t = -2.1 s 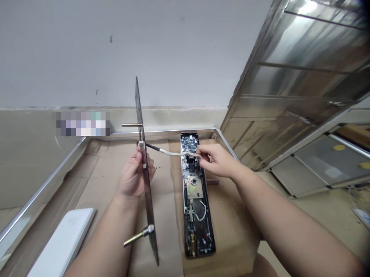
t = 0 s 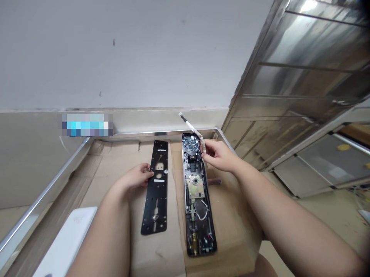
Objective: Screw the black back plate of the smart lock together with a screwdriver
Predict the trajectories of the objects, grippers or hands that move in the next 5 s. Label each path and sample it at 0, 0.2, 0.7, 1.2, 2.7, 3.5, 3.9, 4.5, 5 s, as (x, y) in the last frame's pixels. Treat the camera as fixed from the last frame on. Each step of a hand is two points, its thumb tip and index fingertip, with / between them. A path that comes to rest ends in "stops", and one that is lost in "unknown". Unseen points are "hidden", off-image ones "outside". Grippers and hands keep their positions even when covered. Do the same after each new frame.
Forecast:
white wrapped cable: (196, 132) (196, 133) (210, 124) (189, 152) (153, 156) (166, 160) stops
square brass mechanism plate: (196, 187) (196, 187) (196, 187) (196, 187) (196, 187) (195, 188) (195, 188) (186, 184) (165, 180)
left hand: (159, 174)/(151, 172) (155, 176)/(148, 172) (175, 171)/(172, 165) (189, 177)/(183, 159) (156, 154)/(155, 148) (161, 169)/(160, 165) (163, 164)/(163, 163) (181, 176)/(183, 169) (164, 175)/(166, 171)
right hand: (205, 157)/(203, 156) (205, 157)/(203, 155) (207, 140)/(208, 147) (201, 152)/(197, 148) (193, 157)/(193, 155) (193, 186)/(195, 177) (197, 185)/(196, 181) (188, 179)/(190, 176) (195, 189)/(195, 181)

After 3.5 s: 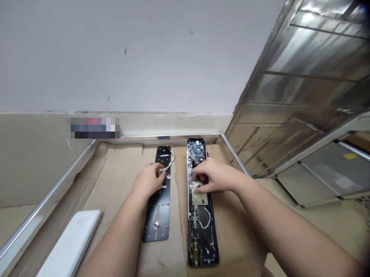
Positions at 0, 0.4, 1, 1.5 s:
square brass mechanism plate: (199, 195) (199, 195) (191, 190) (168, 185)
left hand: (164, 173)/(163, 169) (166, 169)/(166, 167) (185, 182)/(187, 174) (168, 180)/(169, 176)
right hand: (197, 192)/(199, 183) (201, 191)/(200, 187) (192, 185)/(194, 182) (198, 195)/(199, 187)

